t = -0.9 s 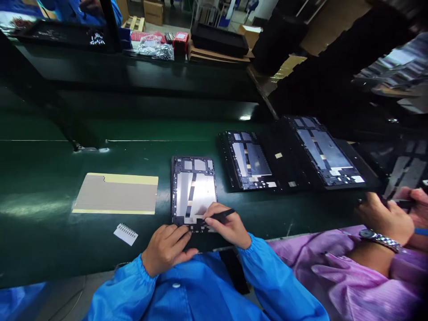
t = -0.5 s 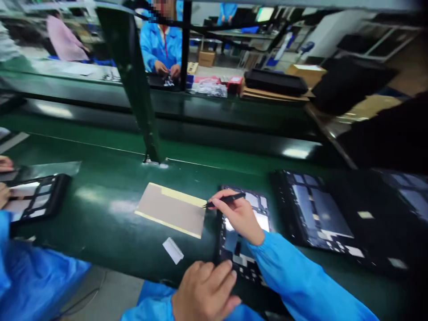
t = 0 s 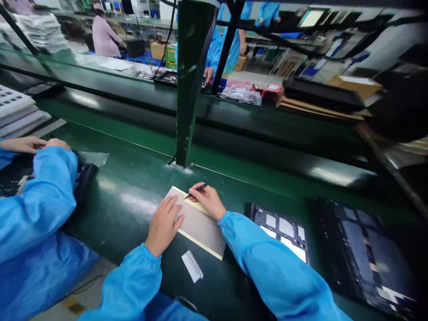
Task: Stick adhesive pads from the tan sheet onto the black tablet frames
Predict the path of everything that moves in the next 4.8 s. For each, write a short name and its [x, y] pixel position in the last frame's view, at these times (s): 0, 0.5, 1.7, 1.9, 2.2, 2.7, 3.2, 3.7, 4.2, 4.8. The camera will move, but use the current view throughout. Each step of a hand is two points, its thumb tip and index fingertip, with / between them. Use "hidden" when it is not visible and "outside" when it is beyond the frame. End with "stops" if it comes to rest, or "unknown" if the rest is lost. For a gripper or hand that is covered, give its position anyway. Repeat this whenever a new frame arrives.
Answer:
black tweezers: [197, 191] [276, 232] outside outside outside outside outside outside outside [221, 205]
left hand: [181, 216]/[182, 209] [183, 216]/[183, 210] outside outside outside outside outside outside outside/[276, 315] [187, 219]/[187, 210]
right hand: [188, 191]/[191, 191] [255, 234]/[250, 229] outside outside outside outside outside outside outside [210, 205]/[213, 205]

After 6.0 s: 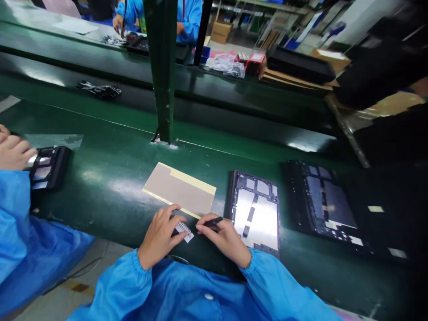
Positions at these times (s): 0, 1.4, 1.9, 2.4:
black tweezers: [211, 223] [300, 279] stops
left hand: [182, 230]/[185, 222] [244, 256]/[253, 255] stops
right hand: [197, 225]/[198, 228] [278, 264]/[274, 262] stops

